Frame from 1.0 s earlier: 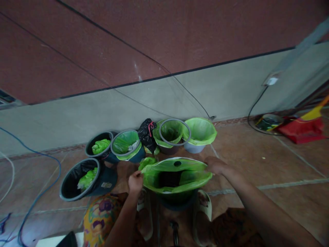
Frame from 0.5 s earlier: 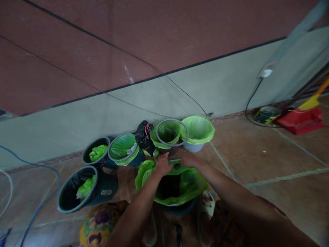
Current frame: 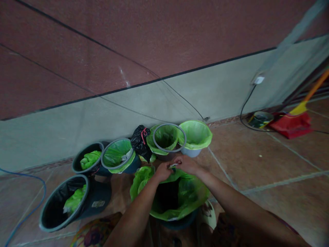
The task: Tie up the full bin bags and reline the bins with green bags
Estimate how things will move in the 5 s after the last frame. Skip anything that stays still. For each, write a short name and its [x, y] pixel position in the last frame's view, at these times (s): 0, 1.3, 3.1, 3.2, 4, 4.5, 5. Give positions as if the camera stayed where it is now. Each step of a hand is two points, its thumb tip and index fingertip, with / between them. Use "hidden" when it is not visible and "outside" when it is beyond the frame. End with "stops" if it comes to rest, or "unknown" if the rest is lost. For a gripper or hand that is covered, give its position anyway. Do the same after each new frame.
green bin bag with white drawstring: [175, 192] [172, 194] [179, 198] [179, 197] [181, 193] [180, 195] [176, 198]
left hand: [172, 172]/[175, 167] [165, 165]/[170, 161] [170, 222]/[178, 241] [171, 217]/[176, 237] [178, 205]/[177, 210] [178, 214]/[176, 219] [163, 212]/[161, 216]
right hand: [177, 167]/[173, 165] [171, 169]/[170, 163] [169, 162]/[171, 168] [168, 162]/[171, 168] [168, 162]/[170, 166] [169, 160]/[171, 165] [170, 153]/[167, 154]

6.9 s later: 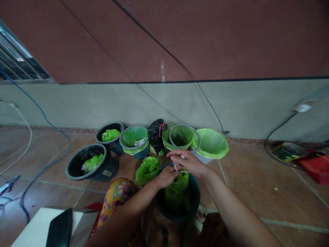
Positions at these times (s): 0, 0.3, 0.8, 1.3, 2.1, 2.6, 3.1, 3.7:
green bin bag with white drawstring: [177, 191] [176, 189] [174, 186] [173, 187] [174, 184] [172, 186] stops
left hand: [181, 173]/[181, 177] [175, 167]/[176, 174] [169, 171]/[172, 171] [170, 167]/[172, 168] [166, 166]/[165, 169] [172, 167]/[172, 172] [175, 167]/[174, 176] [172, 171]/[172, 170]
right hand: [171, 158]/[167, 157] [172, 159]/[173, 147] [177, 165]/[174, 170] [170, 170]/[168, 172] [179, 160]/[177, 162] [173, 164]/[170, 167] [174, 169]/[169, 163] [175, 171]/[174, 173]

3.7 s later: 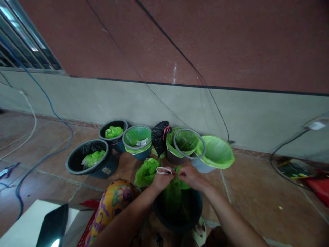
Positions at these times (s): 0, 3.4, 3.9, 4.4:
green bin bag with white drawstring: [174, 192] [162, 117] [154, 127] [146, 134]
small blue bin with grey rim, green liner and paper scraps: [138, 141] [136, 140] [129, 150] [128, 149]
left hand: [175, 176]/[176, 175] [134, 146]/[134, 148] [122, 162]/[122, 162] [122, 159]/[122, 160]
right hand: [179, 177]/[177, 179] [165, 97]/[166, 95] [153, 133]/[159, 126] [148, 144]/[146, 138]

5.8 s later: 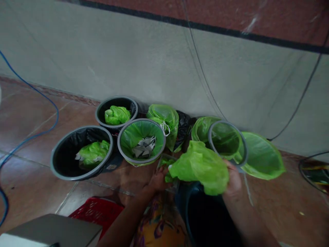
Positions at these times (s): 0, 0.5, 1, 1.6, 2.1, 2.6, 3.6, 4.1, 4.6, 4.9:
loose green bin liner: hidden hidden [250, 232] [246, 245] [248, 218] outside [227, 245] [200, 233] [207, 232] [200, 223]

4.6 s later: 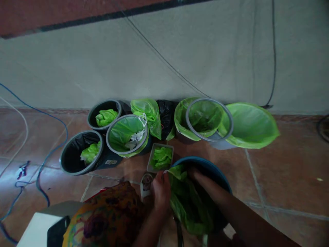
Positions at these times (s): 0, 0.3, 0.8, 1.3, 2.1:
loose green bin liner: [189, 202] [186, 200] [183, 198] [192, 195] [204, 194]

